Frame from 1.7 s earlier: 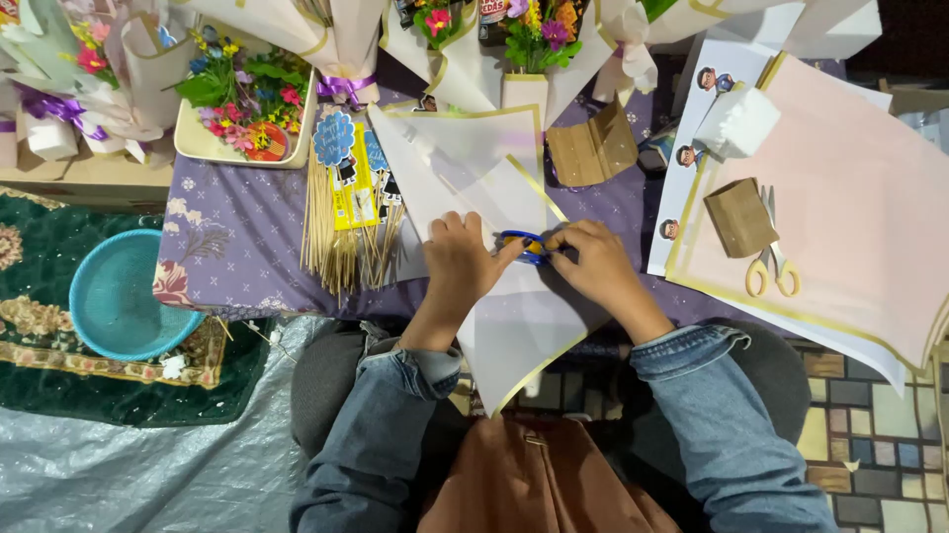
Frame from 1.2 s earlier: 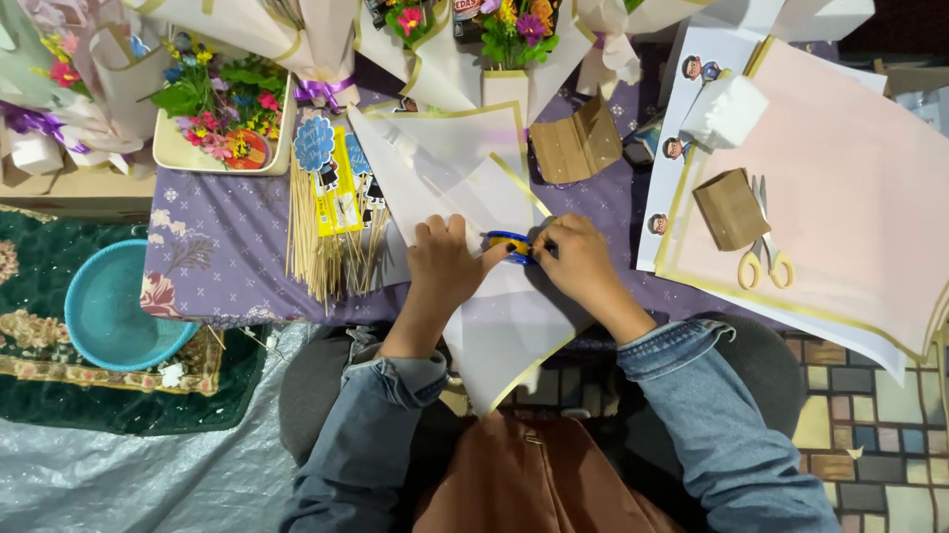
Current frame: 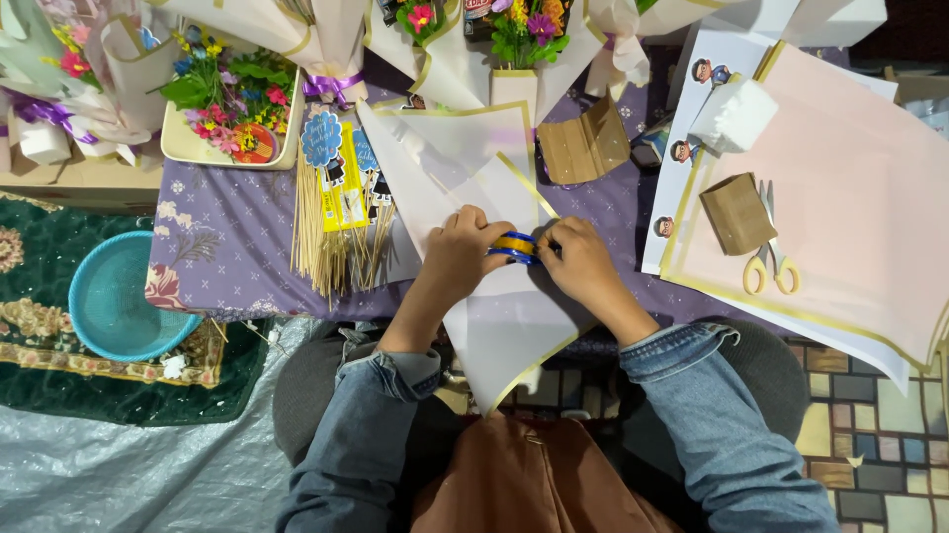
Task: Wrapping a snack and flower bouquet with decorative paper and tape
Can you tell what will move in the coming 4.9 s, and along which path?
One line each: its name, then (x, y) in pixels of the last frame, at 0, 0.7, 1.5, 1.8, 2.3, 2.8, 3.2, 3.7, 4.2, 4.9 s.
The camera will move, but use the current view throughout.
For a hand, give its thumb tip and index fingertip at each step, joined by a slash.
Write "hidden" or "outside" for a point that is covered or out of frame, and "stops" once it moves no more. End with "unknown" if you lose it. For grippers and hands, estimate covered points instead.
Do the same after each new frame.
blue tape dispenser: (516, 247) (518, 247) (525, 247) (525, 246) (521, 246) (566, 210) (569, 217) stops
left hand: (507, 262)/(504, 229) (502, 258)/(504, 228) (504, 256)/(503, 228) (504, 256)/(503, 228) (487, 256)/(490, 212) (469, 242)/(478, 213) (472, 241)/(475, 215) (470, 231)/(463, 208) (467, 252)/(464, 247) (467, 250)/(465, 245)
right hand: (540, 250)/(546, 251) (545, 245)/(553, 255) (568, 252)/(570, 253) (565, 256)/(570, 255) (538, 261)/(549, 193) (569, 222)/(591, 159) (510, 280)/(496, 218) (506, 281)/(493, 223) (520, 261)/(500, 211) (503, 262)/(488, 250)

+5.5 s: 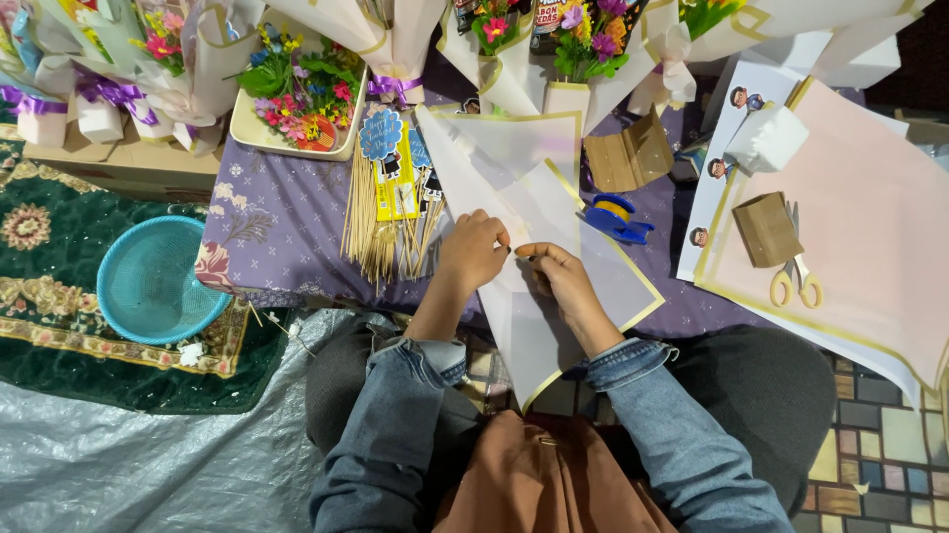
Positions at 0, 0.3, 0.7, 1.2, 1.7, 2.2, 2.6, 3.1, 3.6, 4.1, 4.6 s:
right hand: (535, 264)/(519, 250) (534, 264)/(519, 251) (535, 263)/(519, 249) (533, 265)/(522, 252) (528, 253)/(520, 245) (533, 251)/(522, 240) (540, 252)/(526, 240) (540, 234)/(535, 230) (524, 244)/(526, 240) (540, 247)/(538, 242) (536, 253)/(532, 251)

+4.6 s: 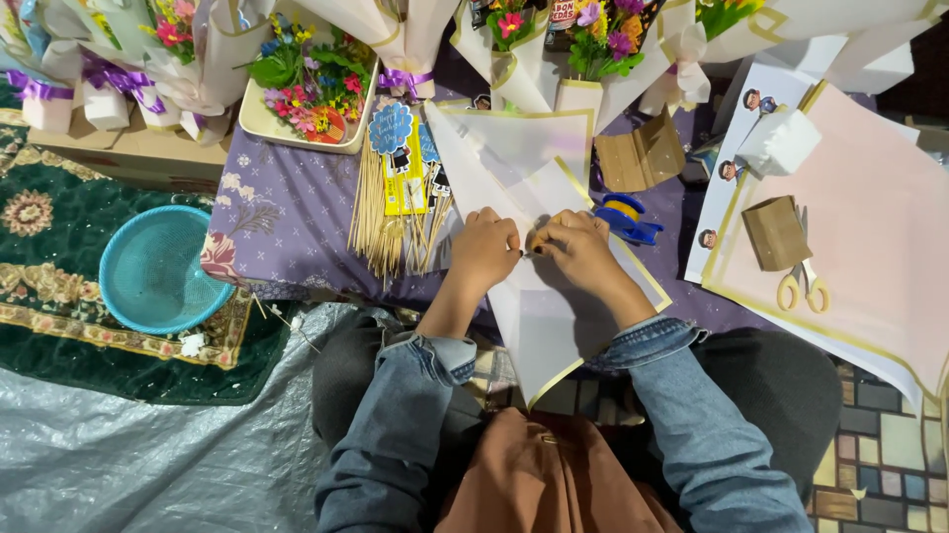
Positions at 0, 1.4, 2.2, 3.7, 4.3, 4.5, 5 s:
right hand: (542, 251)/(538, 248) (528, 258)/(534, 247) (529, 261)/(531, 232) (560, 243)/(549, 227) (540, 222)/(540, 225) (544, 222)/(544, 222) (546, 229)/(540, 220)

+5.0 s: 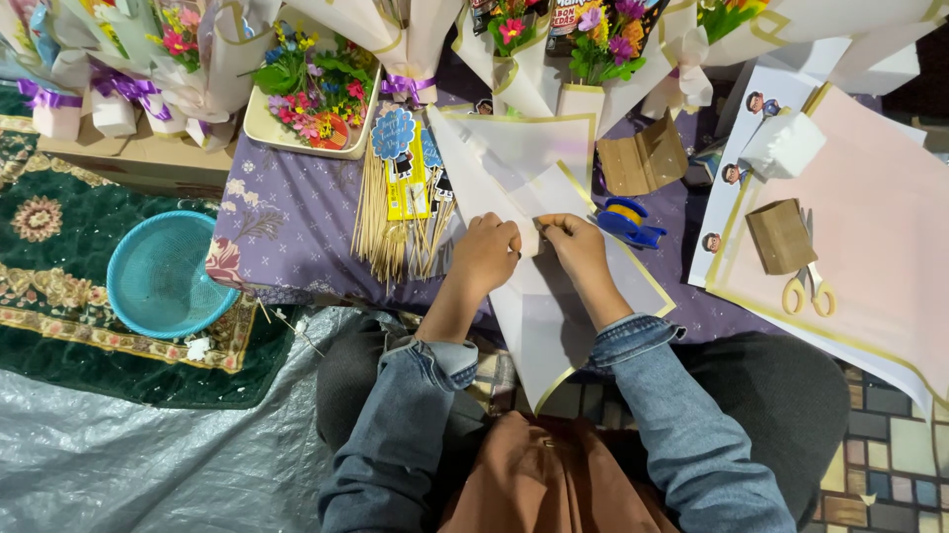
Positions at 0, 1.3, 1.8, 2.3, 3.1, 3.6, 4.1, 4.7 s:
left hand: (512, 255)/(513, 252) (512, 254)/(513, 251) (513, 254)/(514, 251) (514, 255)/(513, 252) (495, 246)/(506, 232) (476, 242)/(466, 247) (490, 250)/(479, 260) (515, 255)/(491, 252)
right hand: (548, 230)/(542, 221) (545, 231)/(542, 226) (541, 228)/(540, 229) (541, 226)/(537, 233) (534, 259)/(509, 245) (531, 259)/(510, 247) (545, 257)/(517, 247) (583, 240)/(581, 210)

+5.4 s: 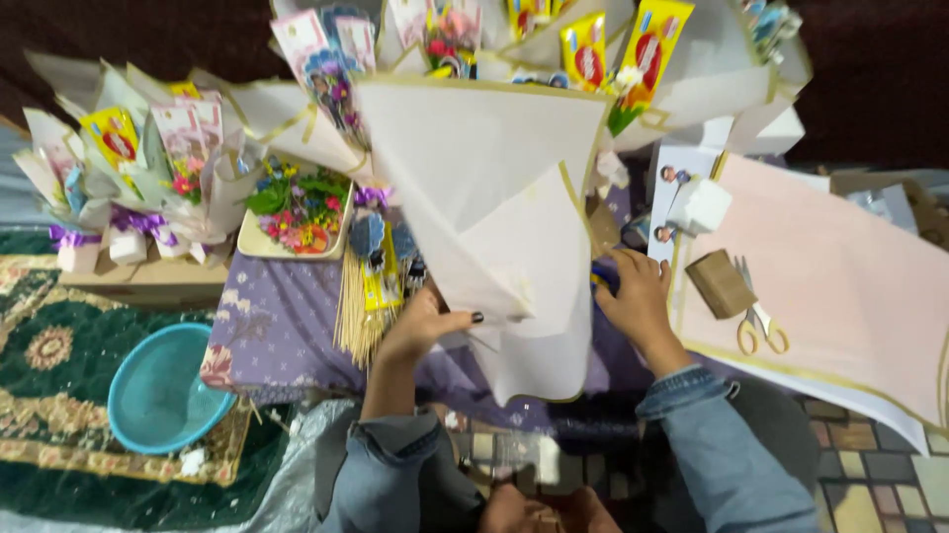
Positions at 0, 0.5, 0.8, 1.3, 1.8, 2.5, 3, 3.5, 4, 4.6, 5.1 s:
white gold-edged bouquet wrapper with foam base: (501, 237) (489, 190) (487, 202) (484, 167) (528, 200) (541, 214) (545, 212) (547, 212) (548, 212) (535, 217) (547, 214)
left hand: (476, 323)/(470, 279) (483, 292)/(477, 249) (486, 283)/(471, 240) (481, 268)/(469, 230) (529, 293)/(535, 270) (553, 309)/(560, 285) (554, 308)/(561, 279) (553, 310)/(557, 279) (552, 320)/(547, 269) stops
right hand: (598, 289)/(608, 258) (678, 238)/(656, 228) (723, 241)/(719, 214) (626, 271)/(632, 258) (556, 316)/(562, 281) (574, 320)/(590, 281) (585, 313)/(584, 299) (599, 314)/(596, 290) (598, 314)/(595, 293) (584, 321)/(596, 285) (763, 301)/(700, 251)

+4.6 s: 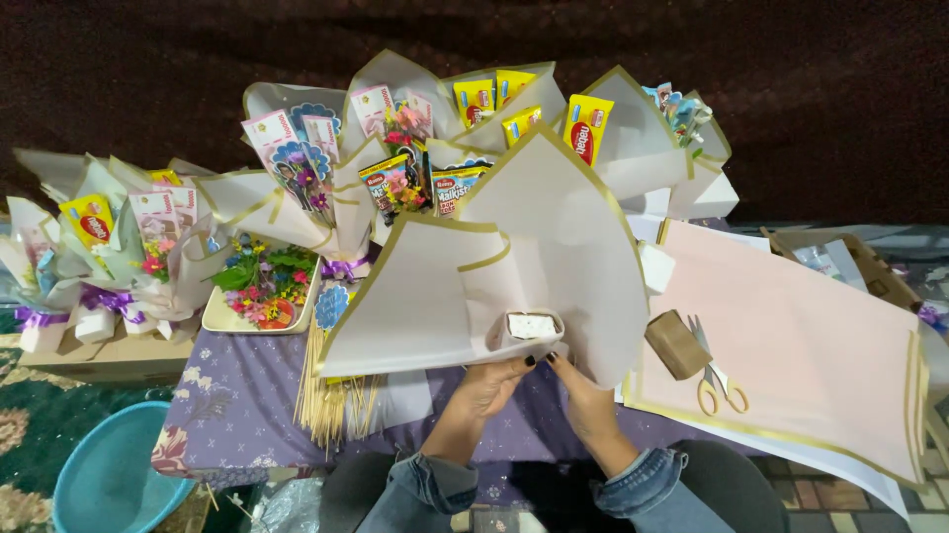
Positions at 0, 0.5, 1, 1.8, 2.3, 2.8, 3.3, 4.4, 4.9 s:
white gold-edged bouquet wrapper with foam base: (507, 272) (518, 269) (564, 315) (508, 264) (480, 261) (510, 271) (565, 303) (493, 250) (502, 271)
left hand: (530, 370)/(526, 321) (531, 369)/(525, 323) (531, 389)/(531, 345) (520, 348)/(510, 318) (517, 338)/(505, 309) (536, 358)/(525, 322) (534, 381)/(530, 341) (505, 337)/(496, 309) (530, 348)/(518, 312)
right hand: (555, 365)/(564, 331) (712, 339)/(655, 297) (721, 321)/(682, 288) (747, 294)/(708, 270) (554, 358)/(563, 326) (583, 340)/(594, 314) (779, 318)/(668, 279) (586, 355)/(592, 320) (564, 339)/(567, 325)

